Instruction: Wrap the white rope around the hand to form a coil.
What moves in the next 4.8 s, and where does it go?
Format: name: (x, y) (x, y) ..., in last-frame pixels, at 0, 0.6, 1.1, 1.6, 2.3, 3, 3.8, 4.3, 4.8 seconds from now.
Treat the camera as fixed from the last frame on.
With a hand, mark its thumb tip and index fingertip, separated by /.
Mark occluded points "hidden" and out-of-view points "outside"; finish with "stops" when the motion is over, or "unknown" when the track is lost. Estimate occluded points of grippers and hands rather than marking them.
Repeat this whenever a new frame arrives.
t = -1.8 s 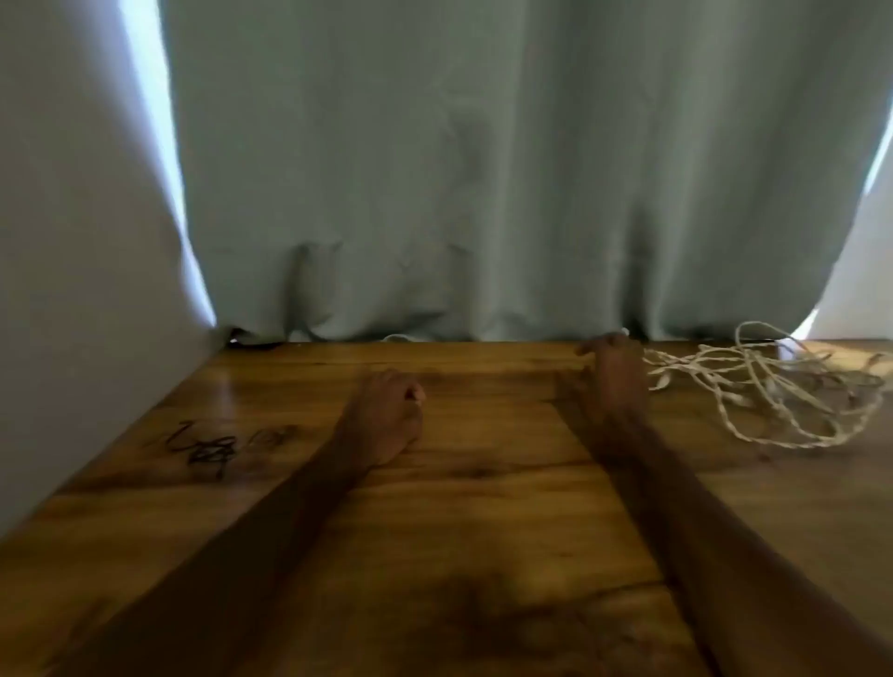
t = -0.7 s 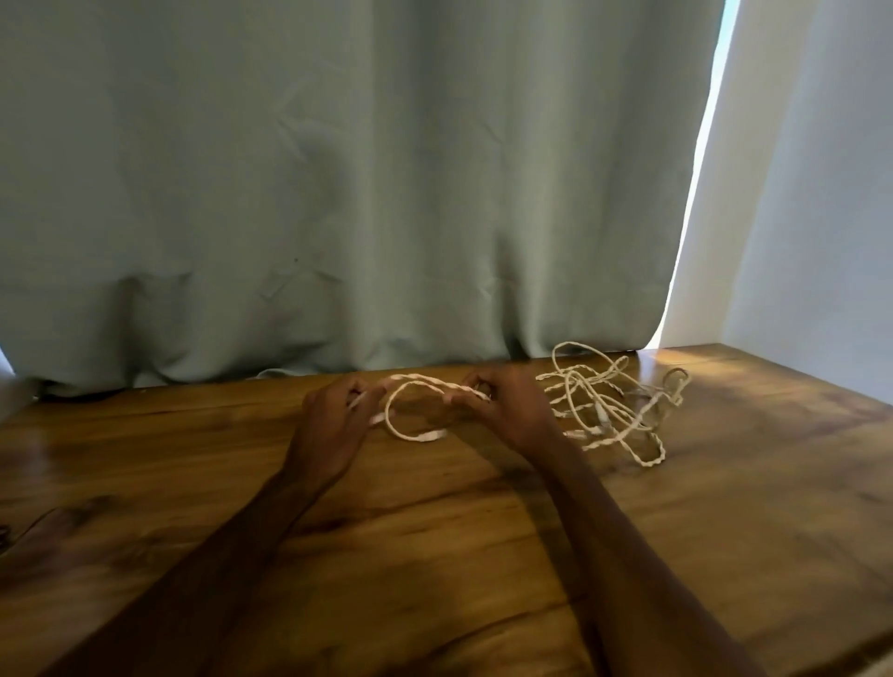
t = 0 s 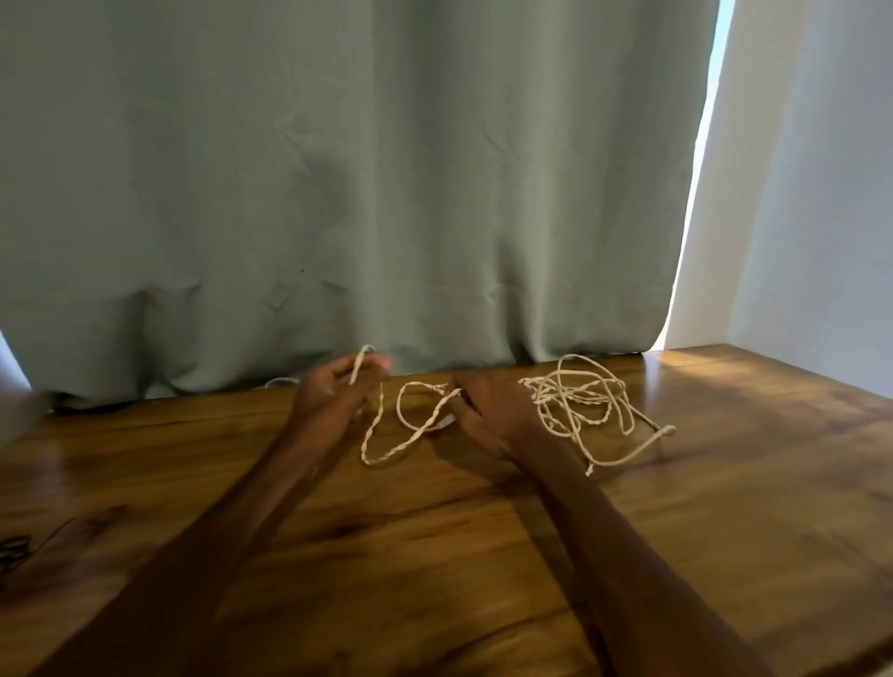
white twisted rope: (416, 433) (411, 349) (420, 339) (354, 352) (263, 371) (414, 387) (314, 358) (391, 448) (389, 451)
tangle of white cords: (583, 405) (600, 411) (586, 429) (574, 433) (615, 431) (598, 438) (585, 436) (541, 434) (541, 434)
left hand: (387, 363)/(390, 366) (296, 342)/(307, 363) (417, 401)/(409, 392) (374, 358)/(388, 389) (194, 358)/(190, 362) (445, 412)/(444, 423) (352, 359)/(355, 368) (360, 355)/(381, 386) (375, 364)/(351, 409)
right hand: (450, 390)/(455, 395) (505, 388)/(507, 384) (472, 384)/(483, 390) (443, 410)/(445, 399) (521, 419)/(519, 398) (436, 376)/(442, 338) (479, 397)/(482, 403) (476, 346)/(477, 324) (400, 366)/(398, 384)

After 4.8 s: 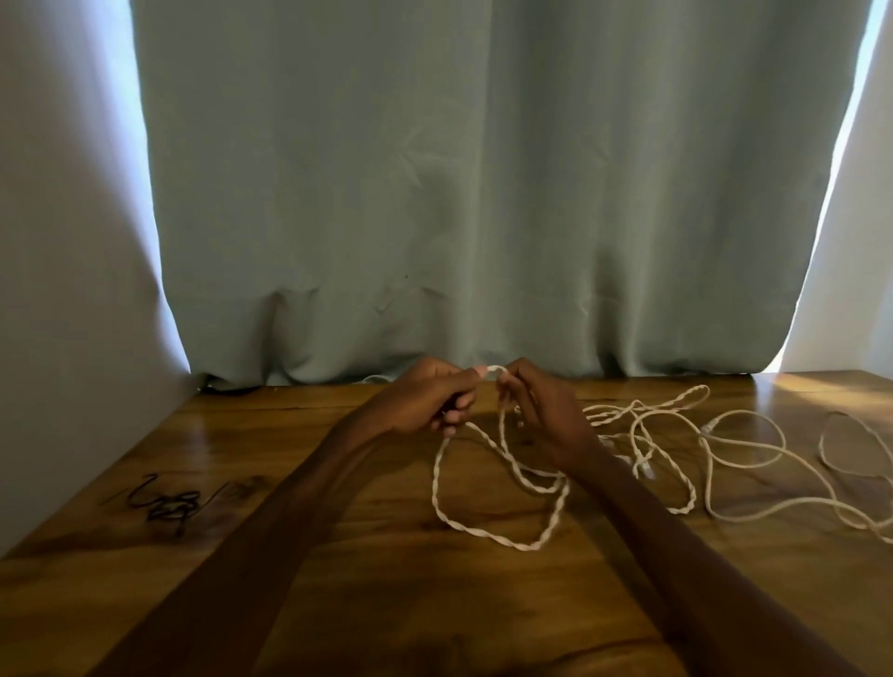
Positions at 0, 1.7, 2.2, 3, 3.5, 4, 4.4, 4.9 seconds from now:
white twisted rope: (502, 454) (492, 527) (501, 515) (503, 516) (496, 533) (508, 523) (437, 422) (466, 461)
left hand: (486, 369)/(463, 410) (420, 416)/(442, 372) (403, 420)/(407, 381) (470, 393)/(471, 408) (439, 388)/(443, 365) (405, 410)/(409, 376) (447, 384)/(456, 428) (464, 377)/(469, 395)
right hand: (505, 372)/(501, 389) (430, 458)/(419, 465) (434, 454)/(438, 480) (481, 382)/(466, 397) (431, 458)/(432, 448) (415, 442)/(409, 451) (451, 405)/(447, 408) (465, 398)/(445, 401)

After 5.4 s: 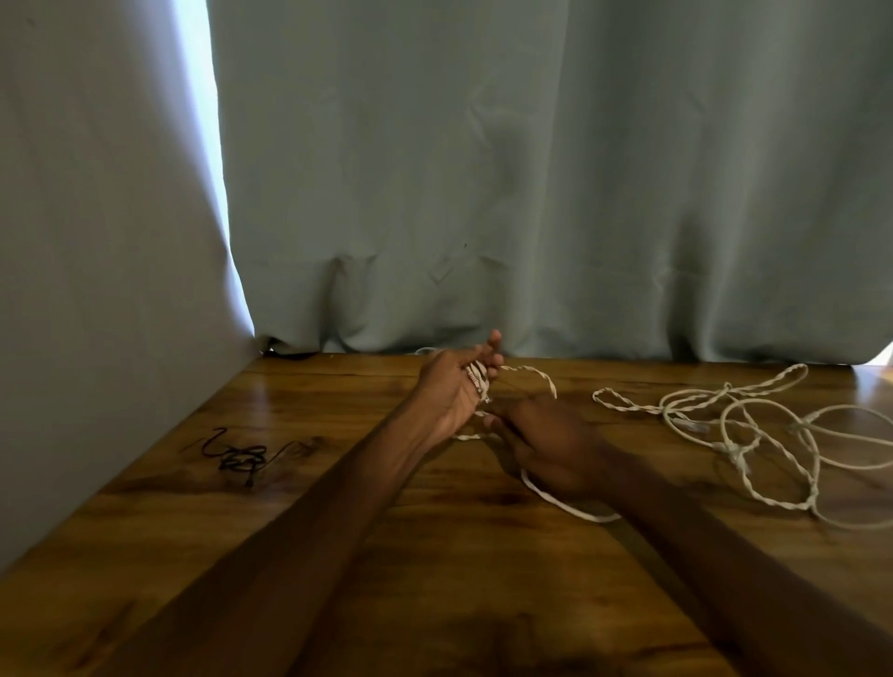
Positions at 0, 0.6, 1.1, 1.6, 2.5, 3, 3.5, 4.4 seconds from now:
white twisted rope: (486, 398) (487, 429) (503, 430) (521, 415) (484, 395) (473, 374) (510, 388) (520, 384)
left hand: (485, 354)/(497, 346) (464, 348)/(449, 337) (469, 361)/(469, 348) (543, 360)/(536, 404) (490, 347)/(503, 343) (467, 342)/(468, 328) (523, 351)/(546, 385) (537, 340)/(554, 340)
right hand: (487, 415)/(496, 436) (512, 390)/(503, 404) (527, 375)/(499, 385) (552, 364)/(533, 357) (489, 419)/(490, 450) (524, 362)/(510, 378) (562, 335)/(549, 349) (535, 411)/(533, 403)

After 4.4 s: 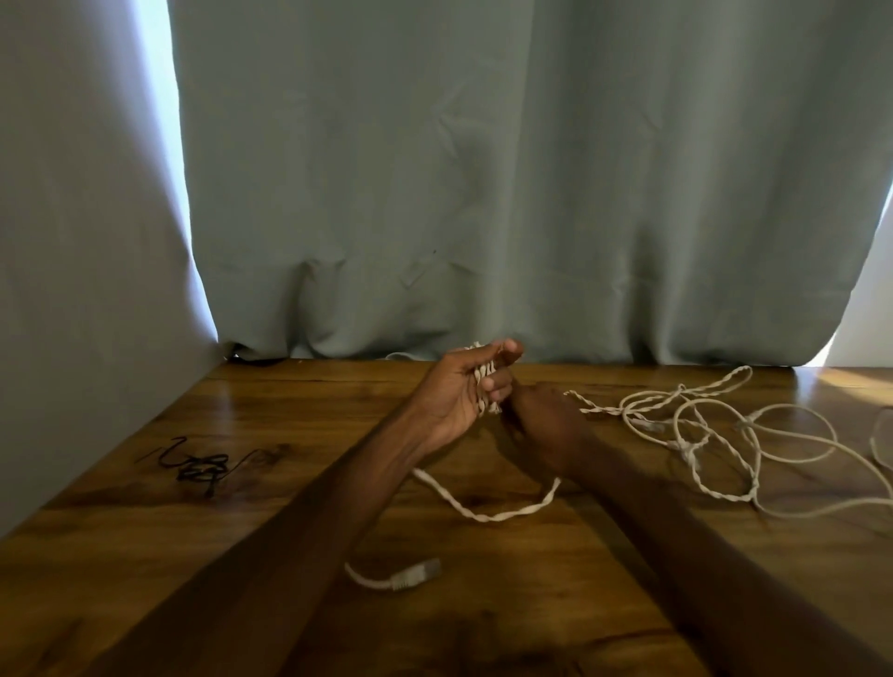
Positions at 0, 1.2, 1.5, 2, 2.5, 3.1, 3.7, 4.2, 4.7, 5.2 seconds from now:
white twisted rope: (486, 388) (437, 358) (488, 396) (490, 388) (469, 396) (451, 395) (485, 390) (482, 397) (465, 390) (468, 393)
left hand: (501, 345)/(518, 345) (472, 357)/(469, 347) (510, 350)/(521, 395) (503, 357)/(516, 398) (472, 339)/(495, 349) (464, 361)/(471, 378) (500, 355)/(517, 401) (505, 348)/(521, 398) (466, 343)/(488, 368) (456, 336)/(495, 357)
right hand: (501, 414)/(499, 406) (500, 365)/(475, 381) (520, 351)/(506, 364) (526, 350)/(521, 361) (475, 429)/(480, 452) (485, 391)/(478, 409) (521, 361)/(508, 358) (530, 348)/(519, 337) (486, 422)/(471, 434) (469, 435)/(454, 445)

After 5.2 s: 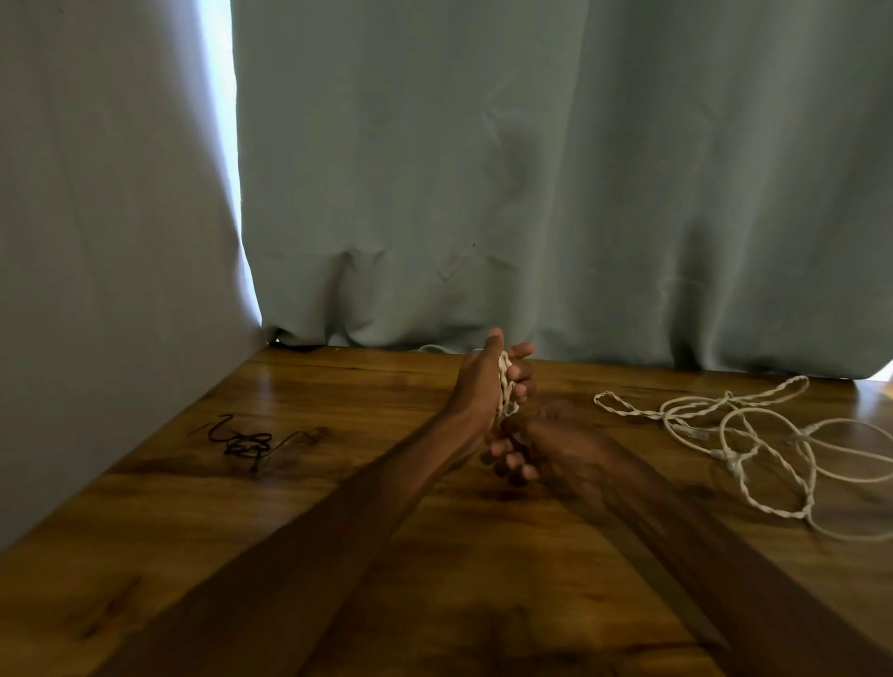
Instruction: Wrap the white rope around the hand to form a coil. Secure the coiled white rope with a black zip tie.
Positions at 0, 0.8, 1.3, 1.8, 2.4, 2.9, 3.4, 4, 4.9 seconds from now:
white twisted rope: (505, 388) (494, 429) (503, 443) (523, 430) (538, 427) (533, 427) (356, 362) (285, 359) (279, 367)
bunch of black zip ties: (250, 445) (250, 445) (250, 445) (250, 445) (250, 445) (250, 445) (250, 445) (250, 445) (312, 441)
left hand: (495, 331)/(534, 354) (513, 355)/(521, 407) (529, 342)/(550, 449) (514, 336)/(534, 420) (529, 329)/(544, 393) (557, 376)/(561, 418) (349, 329)/(358, 351) (272, 330)/(285, 341) (262, 333)/(282, 358)
right hand: (505, 431)/(489, 440) (502, 409)/(512, 412) (504, 402)/(493, 403) (513, 390)/(500, 394) (530, 373)/(516, 362) (567, 371)/(537, 374) (421, 402)/(409, 412) (307, 445)/(284, 445) (360, 437)/(342, 415)

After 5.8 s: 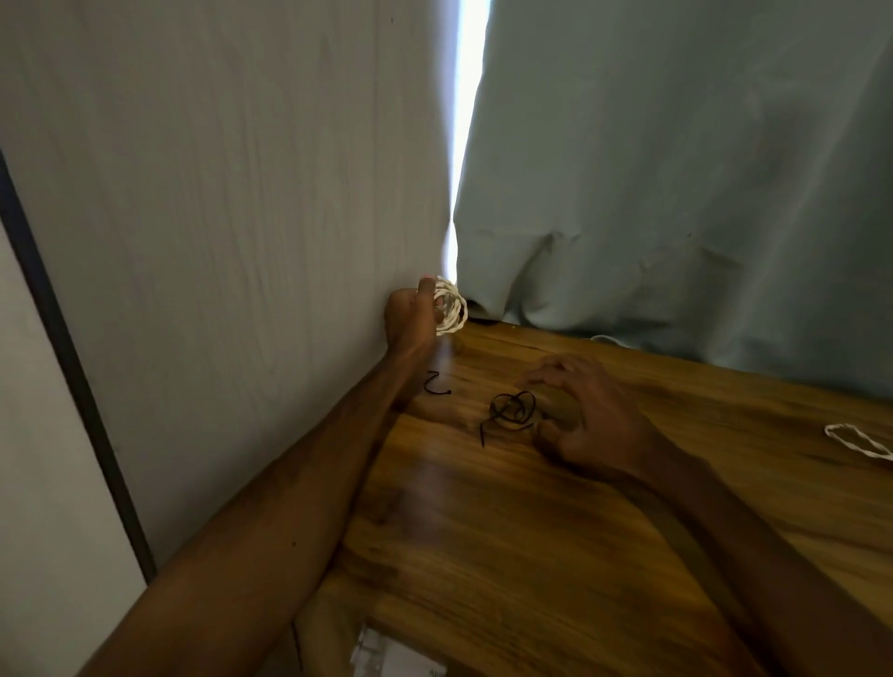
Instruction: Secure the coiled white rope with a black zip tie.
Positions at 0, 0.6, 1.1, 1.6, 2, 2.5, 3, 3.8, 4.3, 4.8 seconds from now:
white twisted rope: (445, 306) (451, 317) (484, 321) (618, 378) (639, 364) (651, 372) (652, 365) (642, 371) (638, 374) (641, 421)
black zip tie: (434, 384) (494, 370) (558, 355) (666, 363) (650, 384) (652, 388) (651, 379) (643, 373) (640, 383) (651, 375)
left hand: (430, 280)/(446, 304) (439, 286)/(453, 309) (485, 285)/(491, 301) (603, 337)/(603, 349) (619, 322)/(615, 340) (636, 330)/(629, 347) (644, 335)/(645, 362) (646, 343)/(635, 335) (624, 335)/(625, 366) (646, 364)/(635, 400)
right hand: (535, 424)/(516, 381) (432, 384)/(430, 390) (572, 351)/(549, 343) (660, 377)/(655, 370) (665, 398)/(654, 384) (656, 395)/(657, 378) (655, 386)/(654, 371) (646, 395)/(644, 384) (648, 393)/(653, 379) (665, 381)/(659, 375)

